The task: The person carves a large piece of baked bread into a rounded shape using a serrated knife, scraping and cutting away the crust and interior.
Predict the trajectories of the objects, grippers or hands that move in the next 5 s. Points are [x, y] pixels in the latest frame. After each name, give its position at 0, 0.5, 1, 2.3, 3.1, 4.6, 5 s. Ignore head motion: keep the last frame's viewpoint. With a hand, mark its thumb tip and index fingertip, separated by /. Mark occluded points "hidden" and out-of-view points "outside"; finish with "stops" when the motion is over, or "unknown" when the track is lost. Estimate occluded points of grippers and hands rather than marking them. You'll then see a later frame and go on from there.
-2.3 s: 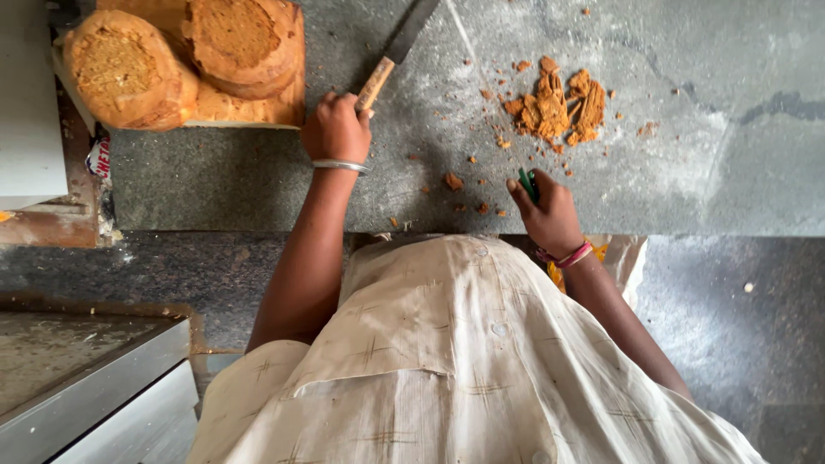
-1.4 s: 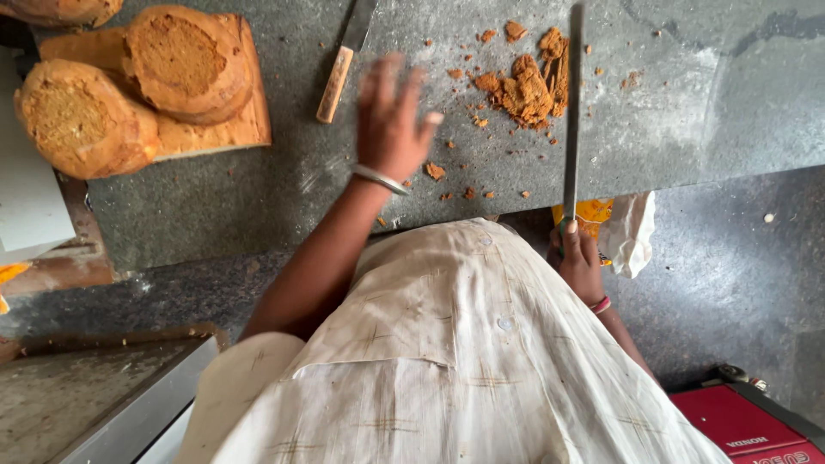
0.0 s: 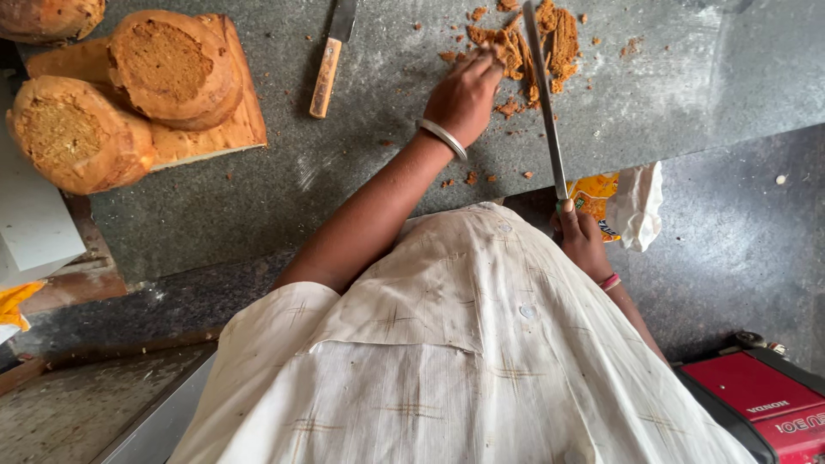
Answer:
long serrated knife with green handle: [547, 113] [539, 124] [531, 128] [515, 132] [512, 131] [505, 118] [508, 115]
pile of bread scraps: [526, 52] [533, 46] [550, 52] [565, 40] [558, 44] [553, 43] [546, 44]
left hand: [491, 77]/[496, 67] [488, 71]/[492, 66] [491, 95]/[499, 68] [488, 88]/[492, 74] [484, 88]/[488, 76] [489, 90]/[491, 79] [487, 98]/[491, 76]
right hand: [566, 202]/[558, 231] [562, 209]/[554, 235] [553, 202]/[553, 228] [542, 205]/[541, 232] [542, 203]/[540, 229] [529, 199]/[527, 225] [541, 196]/[541, 226]

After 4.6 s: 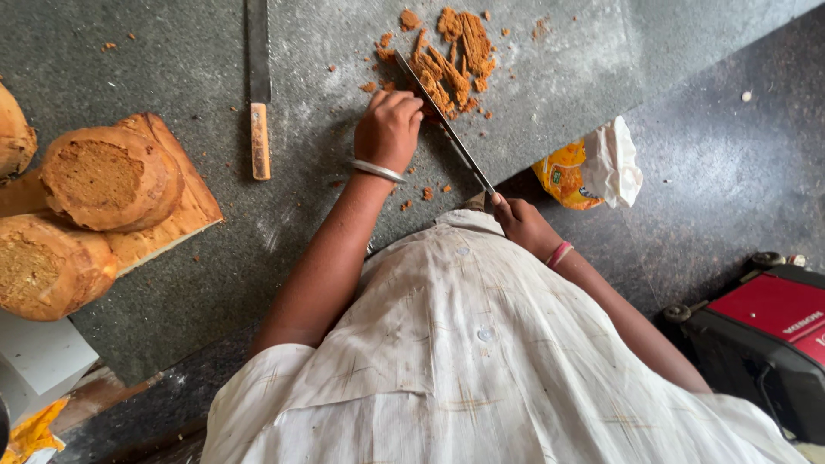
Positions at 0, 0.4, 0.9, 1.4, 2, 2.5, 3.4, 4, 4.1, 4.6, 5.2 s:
long serrated knife with green handle: [449, 129] [449, 126] [463, 129] [450, 132] [448, 136] [471, 156] [477, 129] [502, 106] [504, 105] [511, 92] [479, 118]
pile of bread scraps: [449, 64] [446, 68] [442, 75] [444, 81] [443, 78] [444, 81] [422, 113] [422, 100] [426, 105] [406, 111] [420, 117]
left hand: [419, 112]/[418, 101] [419, 120]/[416, 99] [410, 117]/[407, 97] [411, 116]/[406, 108] [403, 113]/[402, 114] [411, 136]/[398, 111] [435, 137]/[404, 88] [438, 127]/[421, 83] [455, 132]/[440, 78] [414, 164]/[406, 143] [422, 137]/[397, 104]
right hand: [494, 200]/[503, 223] [504, 194]/[515, 221] [516, 197]/[523, 224] [503, 195]/[514, 222] [499, 201]/[512, 226] [522, 219]/[529, 242] [537, 181]/[541, 212] [550, 182]/[548, 213] [554, 180]/[552, 212] [560, 167]/[554, 197] [534, 163]/[541, 193]

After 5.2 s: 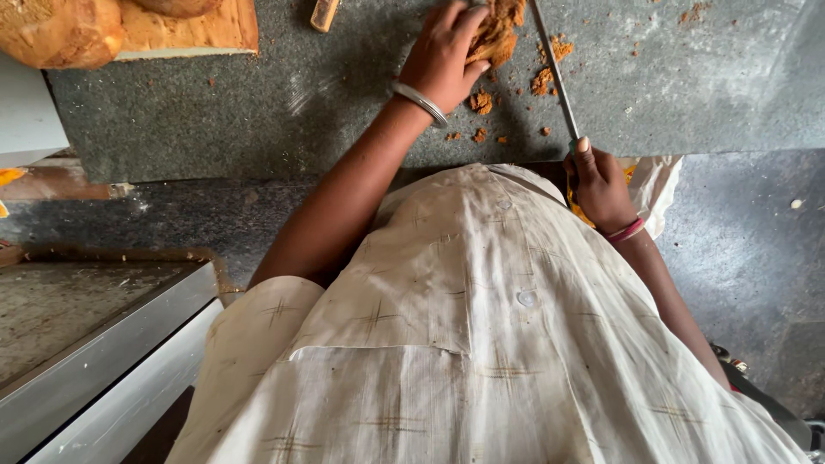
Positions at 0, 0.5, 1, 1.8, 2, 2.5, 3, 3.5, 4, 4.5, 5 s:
long serrated knife with green handle: [554, 67] [505, 85] [497, 87] [481, 77] [475, 68] [475, 82] [493, 64] [521, 71] [513, 86] [522, 67] [540, 56]
pile of bread scraps: [496, 36] [504, 23] [500, 13] [490, 23] [486, 21] [488, 24] [483, 28] [486, 28] [490, 40] [481, 31] [478, 45]
left hand: [485, 62]/[482, 7] [477, 63]/[474, 45] [471, 57]/[466, 26] [453, 59]/[450, 41] [448, 60]/[449, 48] [449, 69]/[450, 45] [452, 76]/[449, 39] [475, 65]/outside [482, 71]/[489, 46] [453, 50]/[451, 47] [457, 89]/[461, 34]
right hand: [584, 140]/[571, 176] [539, 175]/[535, 204] [531, 177]/[525, 212] [511, 173]/[509, 205] [503, 155]/[503, 187] [509, 170]/[509, 203] [527, 162]/[522, 198] [544, 164]/[536, 199] [537, 169]/[542, 196] [558, 163]/[551, 198] [568, 148]/[559, 188]

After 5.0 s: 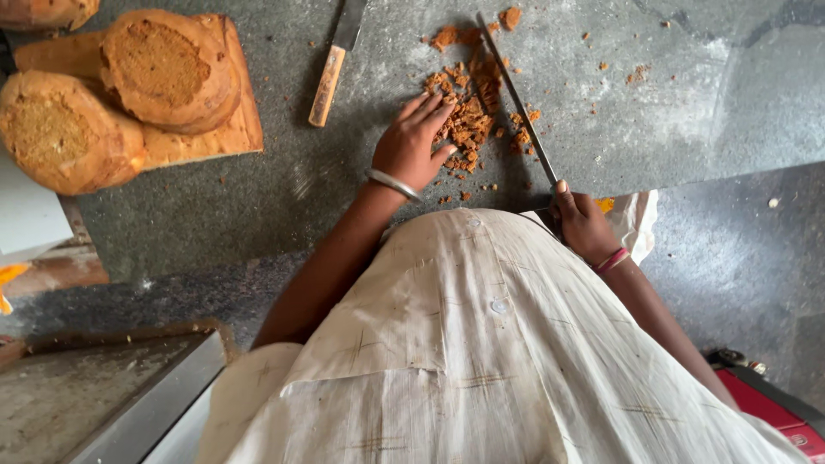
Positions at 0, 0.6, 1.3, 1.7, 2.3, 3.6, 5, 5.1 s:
long serrated knife with green handle: [521, 108] [601, 101] [447, 210] [475, 150] [490, 164] [419, 158] [521, 173] [537, 170]
pile of bread scraps: [467, 110] [467, 98] [459, 91] [446, 82] [509, 55] stops
left hand: [453, 147]/[450, 102] [458, 137]/[442, 79] [322, 121]/[253, 83] [333, 129]/[264, 88] [344, 127]/[284, 81] [423, 127]/[383, 73] [435, 144]/[396, 90] [427, 146]/[383, 98]
right hand: [560, 184]/[558, 219] [612, 172]/[585, 210] [514, 237]/[524, 240] [535, 196]/[556, 197] [532, 193]/[535, 225] [473, 206]/[491, 216] [582, 211]/[605, 227] [603, 204]/[631, 220]

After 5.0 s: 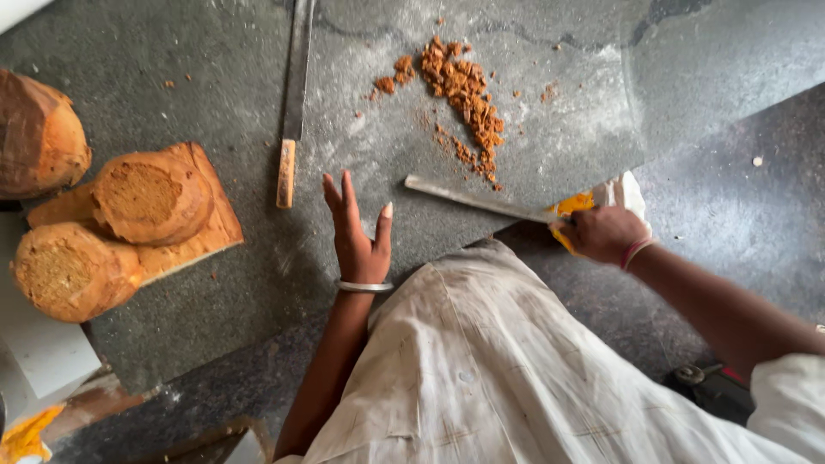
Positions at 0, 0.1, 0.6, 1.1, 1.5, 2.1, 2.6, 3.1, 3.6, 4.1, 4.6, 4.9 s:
long serrated knife with green handle: [487, 204] [501, 197] [528, 138] [496, 65] [507, 120] [358, 177] [435, 152] [465, 183] [493, 139] [480, 59] [476, 71] [468, 116]
pile of bread scraps: [462, 93] [462, 93] [477, 83] [447, 70] [413, 119] [413, 119] [413, 119] [413, 119] [413, 119] [449, 60] stops
left hand: [390, 207]/[342, 171] [384, 210]/[333, 180] [375, 214]/[319, 195] [381, 214]/[325, 197] [355, 215]/[299, 199] [335, 202]/[289, 163] [339, 220]/[299, 175] [347, 211]/[300, 174] [367, 195]/[314, 168] [374, 197]/[318, 180] [343, 214]/[289, 198] [319, 194]/[302, 176]
right hand: [552, 227]/[579, 235] [570, 215]/[603, 222] [595, 146]/[645, 148] [575, 45]/[611, 49] [552, 146]/[562, 162] [425, 236]/[445, 246] [469, 210]/[479, 228] [522, 219]/[546, 238] [559, 141]/[610, 147] [558, 40]/[605, 29] [558, 100]/[563, 115] [525, 164]/[537, 202]

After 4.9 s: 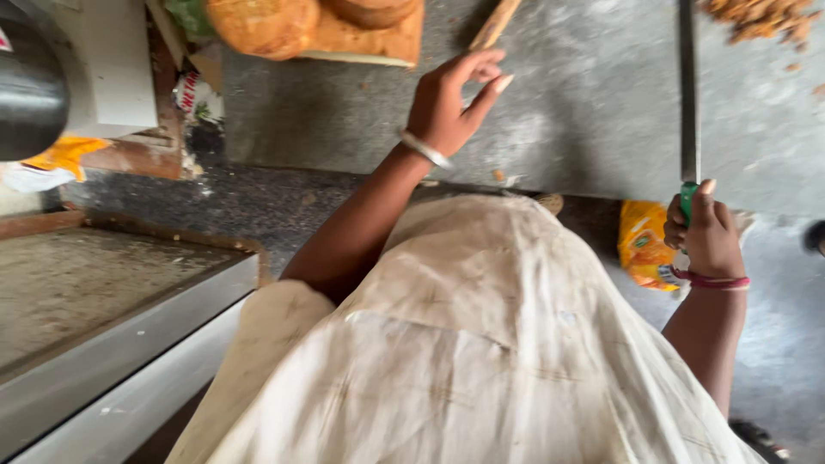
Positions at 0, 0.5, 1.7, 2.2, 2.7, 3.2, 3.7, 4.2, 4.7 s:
long serrated knife with green handle: [688, 97] [591, 106] [600, 66] [569, 63] [586, 50] [554, 31] [489, 60] stops
round bread loaf with dark paper-lined base: hidden hidden outside outside outside [447, 73] [425, 66] [373, 45] [384, 36]
left hand: [505, 82]/[499, 54] [482, 134]/[493, 84] outside outside outside [388, 78]/[397, 76] [350, 52]/[378, 45] [342, 53]/[310, 14] [368, 59]/outside
right hand: [700, 179]/[678, 223] [598, 201]/[569, 229] [558, 168]/[558, 189] [541, 164]/[537, 177] [577, 157]/[576, 168] [591, 126]/[610, 114] [439, 118]/[435, 96] [398, 78]/[385, 65] [421, 63]/[411, 53]

